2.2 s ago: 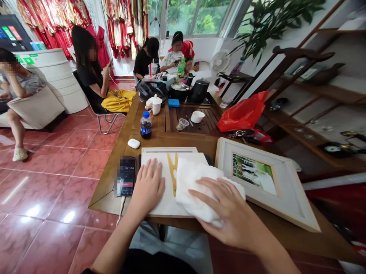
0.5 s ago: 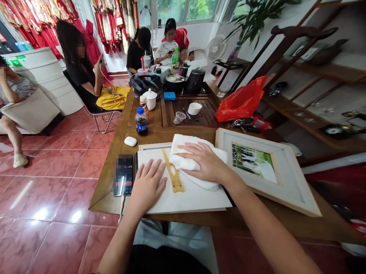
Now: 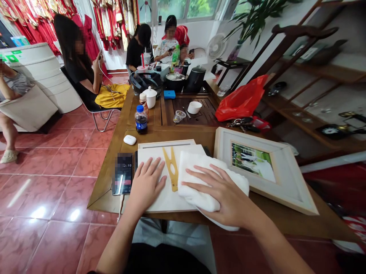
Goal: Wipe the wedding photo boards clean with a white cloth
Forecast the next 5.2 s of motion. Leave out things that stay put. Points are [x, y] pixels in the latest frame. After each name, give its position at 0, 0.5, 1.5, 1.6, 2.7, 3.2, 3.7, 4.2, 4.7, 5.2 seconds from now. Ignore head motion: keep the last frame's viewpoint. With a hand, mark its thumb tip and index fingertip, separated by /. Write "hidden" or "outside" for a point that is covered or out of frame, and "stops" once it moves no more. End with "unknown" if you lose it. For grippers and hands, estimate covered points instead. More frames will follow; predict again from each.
folded white cloth: [211, 187] [198, 159] [201, 161] [203, 163] [211, 176] [207, 168] [212, 178] [196, 157] [190, 169] [196, 185]
right hand: [198, 204]/[181, 184] [183, 167]/[175, 154] [184, 168]/[178, 154] [186, 172]/[178, 157] [194, 185]/[184, 169] [190, 174]/[183, 160] [195, 186]/[186, 170] [180, 157]/[175, 145] [177, 185]/[164, 171] [192, 207]/[171, 192]

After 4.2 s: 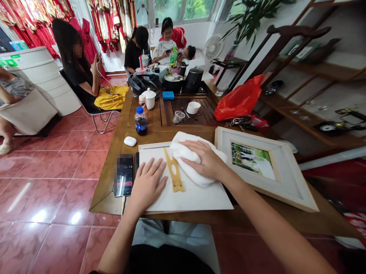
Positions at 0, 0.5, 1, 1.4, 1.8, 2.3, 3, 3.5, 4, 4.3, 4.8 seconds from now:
folded white cloth: [197, 158] [191, 169] [197, 185] [187, 160] [193, 178] [190, 166] [198, 189] [188, 160] [197, 186] [199, 189] [187, 159]
right hand: [181, 158]/[176, 145] [178, 186]/[165, 172] [194, 208]/[173, 193] [174, 172]/[163, 160] [191, 201]/[169, 186] [178, 181]/[165, 168] [198, 214]/[173, 198] [174, 172]/[163, 159] [193, 210]/[169, 192] [195, 211]/[172, 193] [171, 167]/[162, 153]

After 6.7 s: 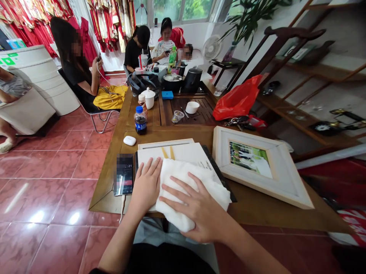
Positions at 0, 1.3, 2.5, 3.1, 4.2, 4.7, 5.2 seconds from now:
folded white cloth: [192, 193] [193, 193] [205, 161] [216, 186] [217, 186] [193, 159] [198, 180]
right hand: [182, 227]/[159, 200] [178, 230]/[160, 199] [184, 166]/[178, 155] [198, 198]/[182, 180] [199, 198]/[184, 181] [173, 161]/[166, 147] [180, 198]/[166, 182]

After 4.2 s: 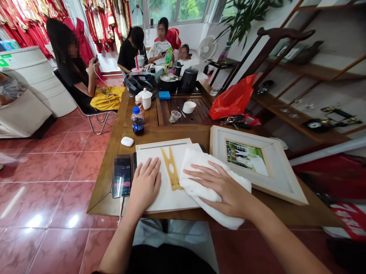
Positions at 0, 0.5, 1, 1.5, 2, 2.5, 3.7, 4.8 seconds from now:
folded white cloth: [214, 186] [190, 159] [195, 180] [195, 166] [189, 172] [206, 198] [201, 167] [210, 183]
left hand: [158, 174]/[162, 161] [159, 175]/[163, 162] [158, 174]/[161, 161] [158, 174]/[161, 162] [157, 174]/[161, 162] [158, 174]/[162, 162] [158, 174]/[162, 161] [157, 174]/[151, 159]
right hand: [197, 198]/[182, 181] [171, 162]/[164, 148] [179, 199]/[164, 183] [180, 167]/[171, 153] [173, 186]/[161, 173] [199, 224]/[178, 208] [180, 172]/[173, 159] [191, 193]/[180, 178]

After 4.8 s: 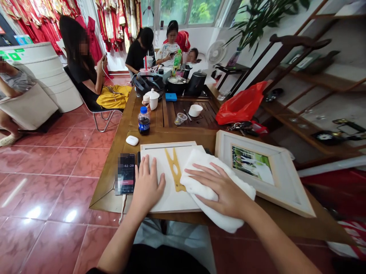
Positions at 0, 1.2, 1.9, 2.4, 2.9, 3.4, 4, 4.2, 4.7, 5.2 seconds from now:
folded white cloth: [216, 187] [195, 192] [191, 183] [221, 205] [212, 170] [210, 171] [218, 185] [211, 166] [217, 181] [200, 194]
left hand: [161, 174]/[155, 159] [154, 174]/[156, 159] stops
right hand: [196, 195]/[184, 180] [184, 213]/[167, 198] [177, 205]/[162, 189] [207, 221]/[188, 201] [189, 171]/[183, 158] [187, 173]/[182, 159] [193, 186]/[186, 169] [188, 165]/[183, 153] [192, 182]/[186, 166] [178, 204]/[166, 182]

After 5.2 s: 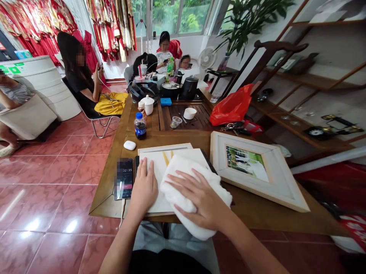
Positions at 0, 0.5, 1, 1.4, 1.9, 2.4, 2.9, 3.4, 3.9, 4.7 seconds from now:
folded white cloth: [195, 194] [198, 196] [222, 197] [212, 179] [199, 161] [210, 185] [201, 171] [187, 164] [198, 192] [179, 164]
right hand: [176, 206]/[163, 184] [181, 213]/[166, 192] [200, 207]/[187, 187] [189, 182]/[182, 168] [180, 162]/[176, 151] [188, 195]/[178, 178] [182, 172]/[175, 159] [169, 170]/[161, 156] [184, 214]/[169, 199] [162, 173]/[154, 162]

